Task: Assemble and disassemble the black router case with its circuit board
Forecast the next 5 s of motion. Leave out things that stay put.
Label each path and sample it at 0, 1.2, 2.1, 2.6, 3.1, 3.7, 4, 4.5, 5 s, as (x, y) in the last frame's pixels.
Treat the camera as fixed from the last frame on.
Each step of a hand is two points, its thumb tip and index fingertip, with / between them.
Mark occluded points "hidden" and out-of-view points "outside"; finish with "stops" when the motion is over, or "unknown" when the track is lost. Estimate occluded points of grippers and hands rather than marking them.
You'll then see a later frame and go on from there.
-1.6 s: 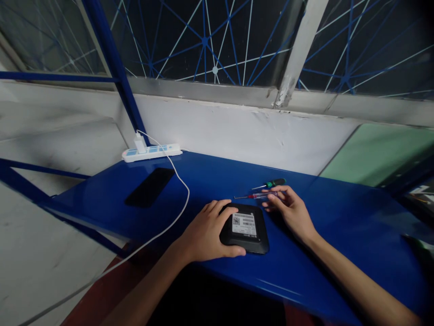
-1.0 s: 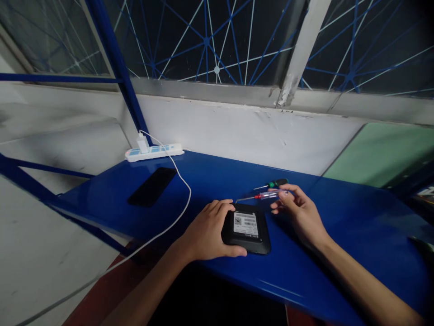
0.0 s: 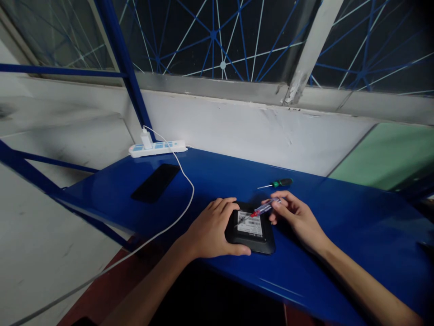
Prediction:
red and clear screwdriver: (259, 211) (276, 213) (281, 202) (277, 211) (280, 208) (277, 211) (281, 208) (280, 198) (280, 197)
left hand: (248, 259)/(241, 212) (249, 257)/(243, 212) (249, 257)/(242, 211) (248, 256)/(242, 211) (247, 254)/(241, 211) (247, 255)/(242, 212) (247, 255)/(241, 211) (260, 268)/(268, 243) (261, 268)/(269, 242)
right hand: (273, 201)/(272, 198) (283, 192)/(278, 190) (293, 185)/(289, 183) (286, 191)/(279, 189) (291, 188)/(285, 184) (285, 192)/(278, 189) (292, 187)/(286, 183) (298, 185)/(296, 180) (296, 192)/(296, 179)

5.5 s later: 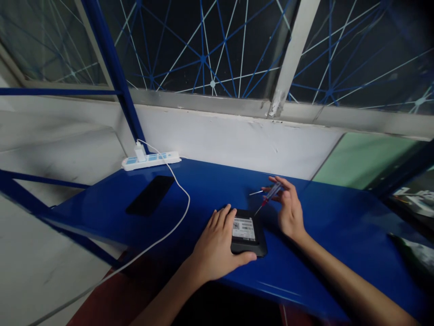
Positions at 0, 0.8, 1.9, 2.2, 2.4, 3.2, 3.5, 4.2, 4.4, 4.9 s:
red and clear screwdriver: (267, 199) (266, 197) (271, 199) (273, 199) (271, 198) (270, 199) (271, 201) (274, 201) (274, 205) (268, 211)
left hand: (252, 259)/(238, 212) (249, 251)/(229, 209) (246, 250)/(234, 210) (248, 253)/(235, 209) (248, 254)/(235, 209) (250, 256)/(237, 210) (250, 256)/(238, 210) (251, 255)/(238, 210) (248, 246)/(235, 210) (246, 242)/(234, 218)
right hand: (283, 191)/(274, 178) (279, 187)/(275, 174) (281, 186)/(280, 174) (279, 187)/(279, 178) (285, 186)/(279, 176) (281, 186)/(281, 175) (282, 186)/(280, 177) (281, 186)/(287, 176) (276, 188)/(278, 179) (270, 193)/(271, 185)

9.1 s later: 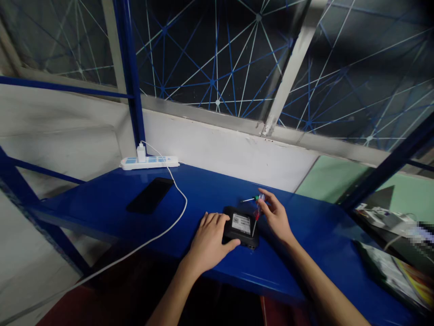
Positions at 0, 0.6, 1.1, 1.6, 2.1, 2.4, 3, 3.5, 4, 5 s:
red and clear screwdriver: (258, 216) (260, 208) (251, 211) stops
right hand: (259, 199)/(258, 190) (264, 197)/(268, 187) (256, 201)/(259, 192) (256, 202)/(258, 193) stops

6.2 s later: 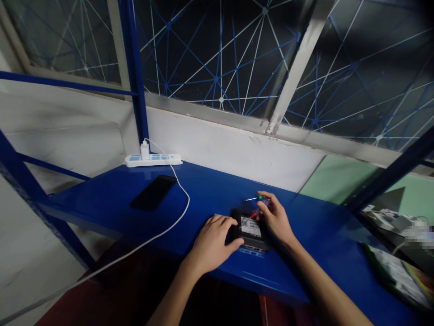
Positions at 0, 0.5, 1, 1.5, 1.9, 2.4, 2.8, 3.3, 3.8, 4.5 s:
red and clear screwdriver: (254, 214) (257, 208) (274, 206) stops
right hand: (258, 202)/(258, 193) (263, 199)/(266, 187) (277, 194)/(281, 186) (277, 193)/(278, 185) (283, 191)/(279, 185) (281, 191)/(281, 187) stops

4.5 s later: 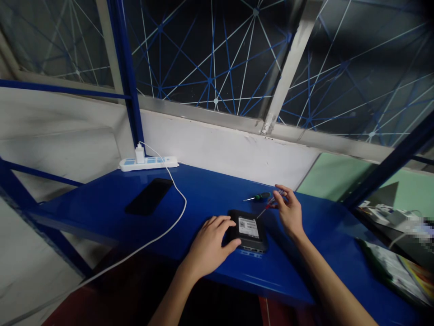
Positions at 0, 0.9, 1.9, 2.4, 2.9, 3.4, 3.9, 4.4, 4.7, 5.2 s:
red and clear screwdriver: (269, 205) (268, 205) (263, 215) (264, 216) stops
right hand: (274, 191)/(275, 186) (274, 191)/(274, 183) (263, 198)/(261, 190) (263, 197)/(261, 190) (264, 198)/(261, 190) (263, 198)/(261, 192) (268, 196)/(264, 193) stops

